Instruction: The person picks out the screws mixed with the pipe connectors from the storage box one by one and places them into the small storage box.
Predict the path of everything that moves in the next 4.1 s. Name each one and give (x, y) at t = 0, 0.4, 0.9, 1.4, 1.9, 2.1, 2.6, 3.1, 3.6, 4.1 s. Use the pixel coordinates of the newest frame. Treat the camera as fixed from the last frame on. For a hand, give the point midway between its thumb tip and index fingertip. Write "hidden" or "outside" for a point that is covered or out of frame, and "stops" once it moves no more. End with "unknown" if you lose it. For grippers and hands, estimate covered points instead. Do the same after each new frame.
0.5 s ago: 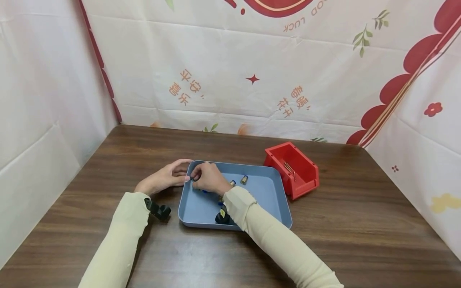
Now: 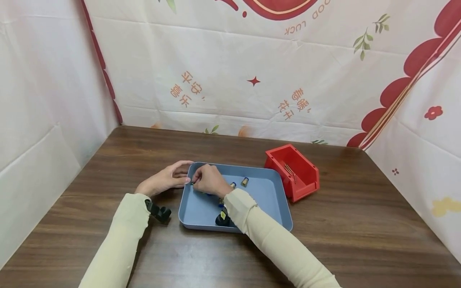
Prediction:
small thin screw: (193, 183) (193, 183) (193, 178) (212, 169) (250, 158) (265, 158) (286, 159) (289, 164) stops
right hand: (202, 185) (201, 184) (200, 180) (219, 170) (258, 158) (272, 157) (293, 158) (297, 162) stops

